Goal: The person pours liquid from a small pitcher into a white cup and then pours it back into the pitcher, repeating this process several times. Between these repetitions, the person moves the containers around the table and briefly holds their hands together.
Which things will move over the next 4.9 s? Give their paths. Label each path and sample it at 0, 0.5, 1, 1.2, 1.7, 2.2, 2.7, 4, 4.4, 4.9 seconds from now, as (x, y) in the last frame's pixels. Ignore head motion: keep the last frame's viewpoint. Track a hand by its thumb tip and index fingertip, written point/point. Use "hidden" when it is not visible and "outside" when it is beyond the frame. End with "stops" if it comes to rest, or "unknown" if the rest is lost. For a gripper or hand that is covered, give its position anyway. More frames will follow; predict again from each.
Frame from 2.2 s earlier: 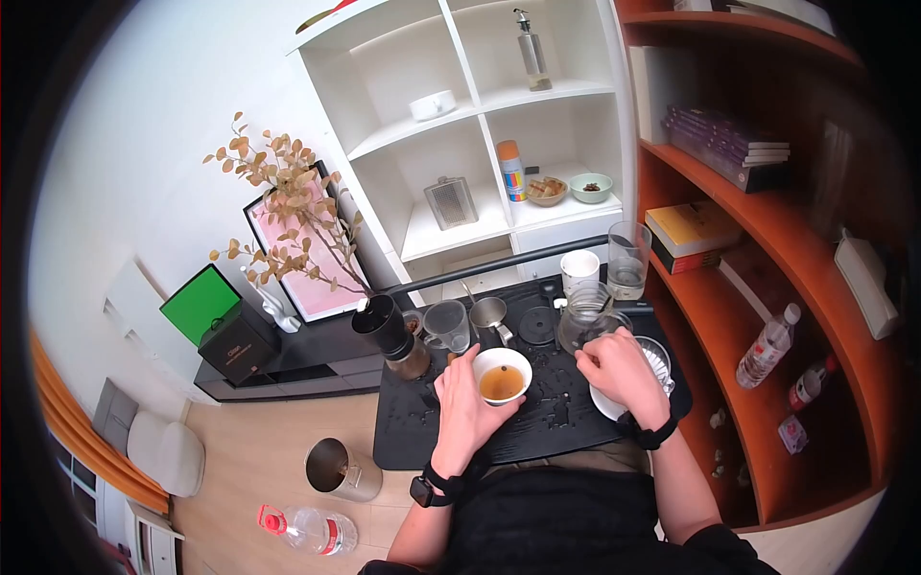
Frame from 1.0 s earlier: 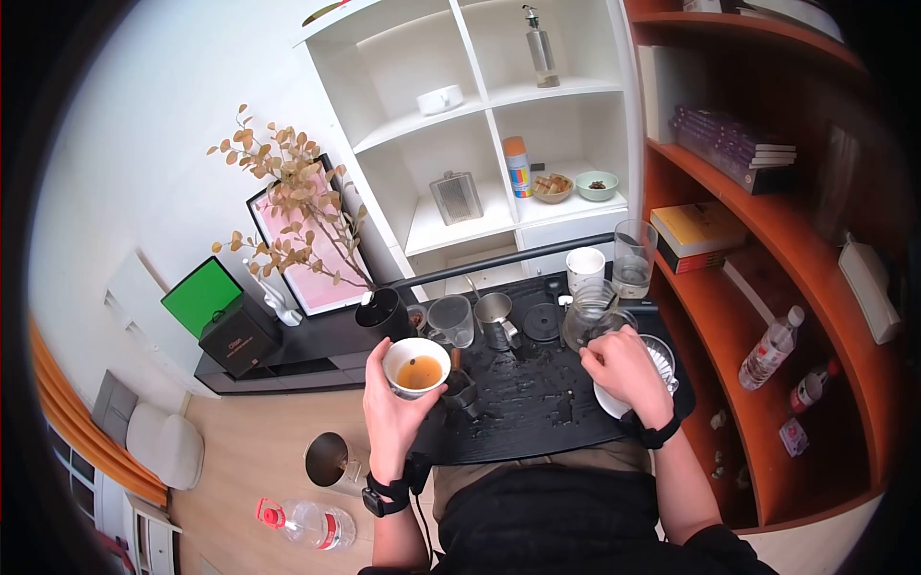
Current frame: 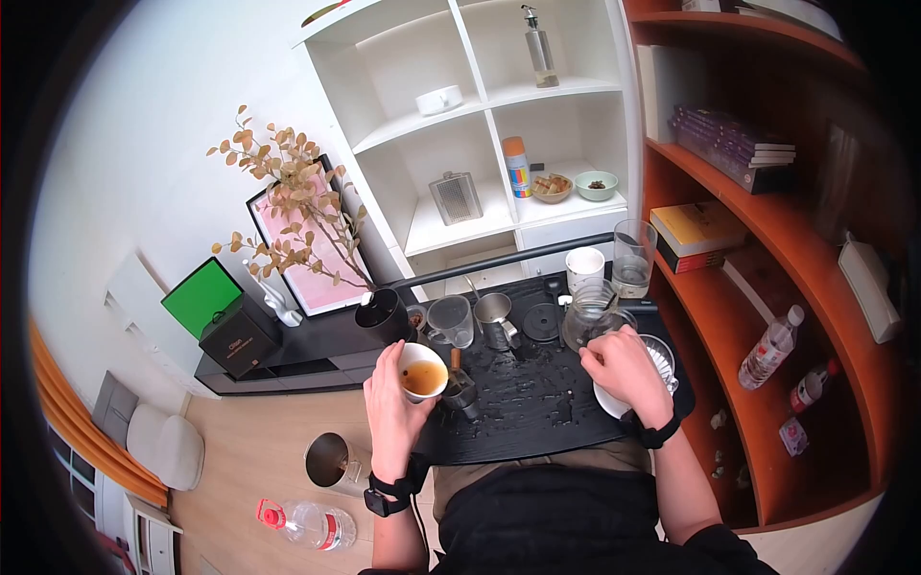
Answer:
white ceramic cup: (422, 372) (421, 372) (422, 372) (422, 371) (425, 370) (426, 370) (428, 369) (435, 360) (438, 362) (444, 365)

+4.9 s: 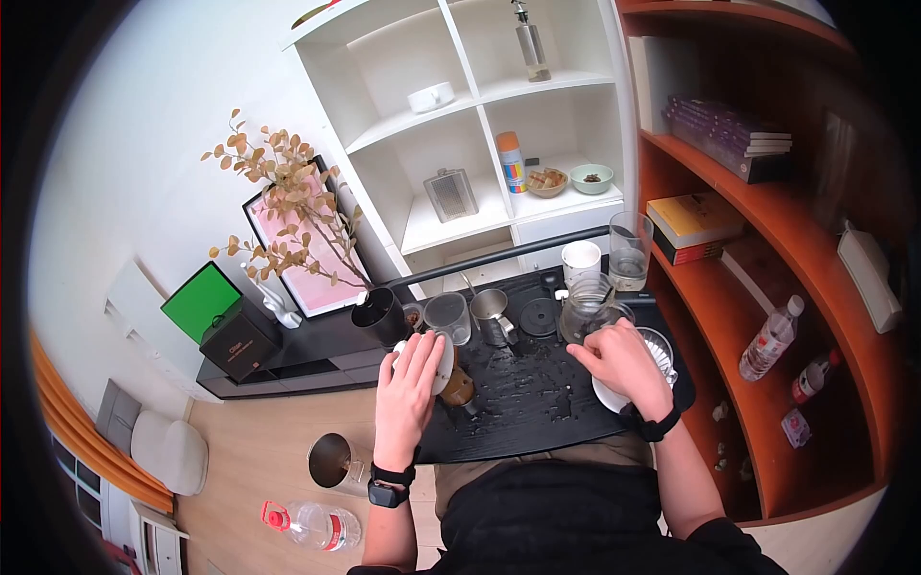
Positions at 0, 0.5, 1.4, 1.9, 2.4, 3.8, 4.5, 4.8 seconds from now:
white ceramic cup: (440, 362) (435, 360) (463, 354) (499, 364) stops
small glass pitcher with wooden handle: (458, 388) (458, 388) hidden hidden hidden (431, 369) (454, 364) (458, 360)
left hand: (423, 397)/(439, 335) (422, 391)/(449, 334) (483, 377)/(441, 328) (518, 387)/(480, 340) (469, 370)/(448, 342) (449, 378)/(420, 349) (461, 380)/(448, 338) (463, 380)/(456, 332)

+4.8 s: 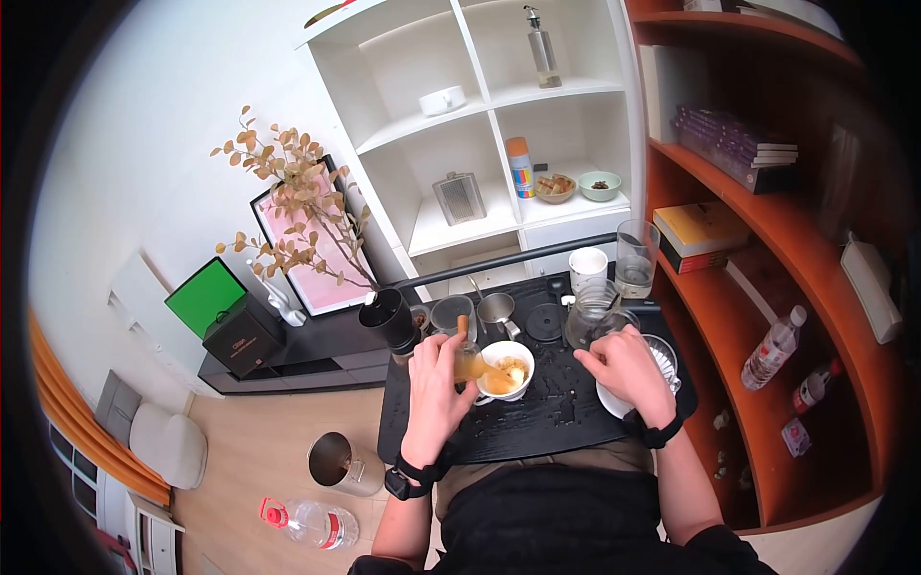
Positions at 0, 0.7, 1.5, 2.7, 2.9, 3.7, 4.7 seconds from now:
small glass pitcher with wooden handle: (465, 362) (475, 361) (487, 361) (455, 390) (447, 386) hidden hidden
left hand: (468, 382)/(463, 334) (472, 380)/(481, 341) (483, 382)/(488, 340) (464, 399)/(437, 366) (460, 388)/(432, 346) (522, 432)/(467, 316) unknown

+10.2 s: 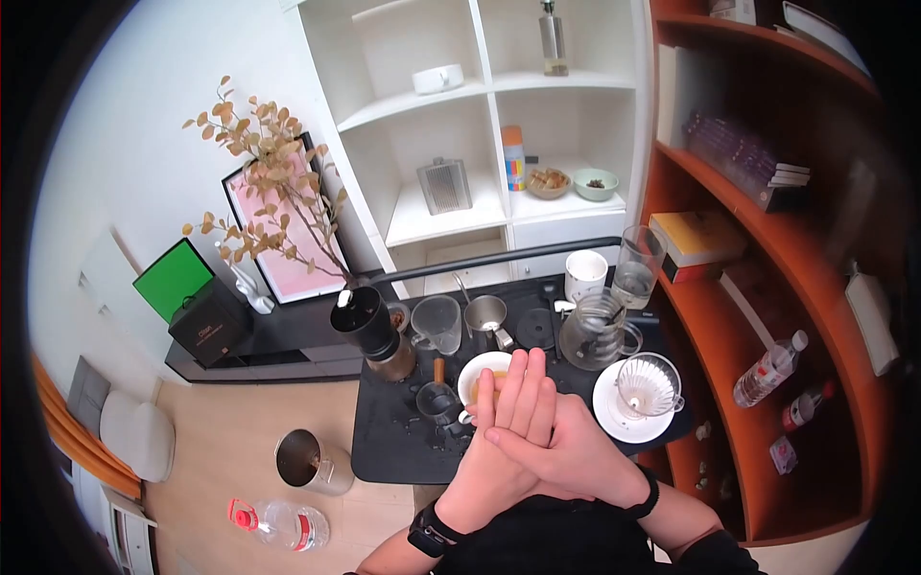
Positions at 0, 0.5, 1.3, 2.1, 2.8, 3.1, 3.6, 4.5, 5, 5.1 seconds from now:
left hand: (585, 471)/(549, 375) (554, 435)/(543, 361) (548, 413)/(550, 360) (534, 499)/(545, 472) (563, 507)/(597, 427) (566, 505)/(583, 431) (575, 502)/(592, 420) (602, 475)/(569, 434) (583, 497)/(569, 418) (589, 499)/(574, 394)
right hand: (492, 432)/(486, 409) (487, 423)/(484, 405) (498, 441)/(472, 383) (500, 486)/(456, 453) (541, 480)/(531, 458) (550, 477)/(515, 463) (570, 458)/(538, 451) (566, 354)/(523, 418) (571, 333)/(490, 418) (563, 335)/(501, 410)

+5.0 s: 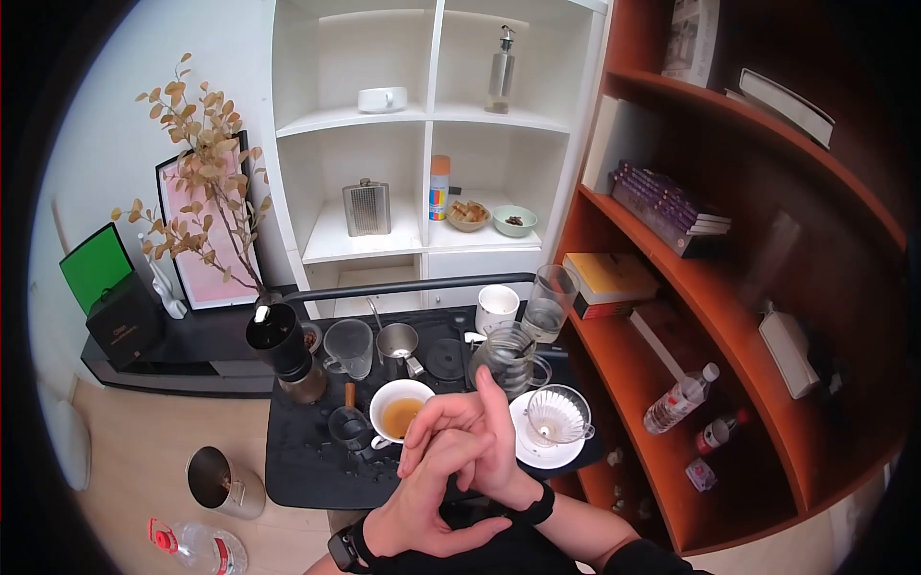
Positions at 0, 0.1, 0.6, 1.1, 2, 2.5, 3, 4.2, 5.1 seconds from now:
left hand: (504, 519)/(487, 445) (510, 521)/(491, 423) (504, 516)/(495, 412) (522, 505)/(519, 415) (533, 514)/(549, 431) (378, 470)/(377, 444) (362, 451)/(342, 408) (405, 457)/(365, 378) (411, 448)/(352, 374)
right hand: (486, 364)/(408, 444) (478, 366)/(417, 437) (468, 354)/(416, 441) (495, 366)/(442, 430) (471, 362)/(458, 425) (494, 398)/(504, 404) (502, 405)/(517, 382) (501, 414)/(516, 401) (500, 413)/(516, 401)

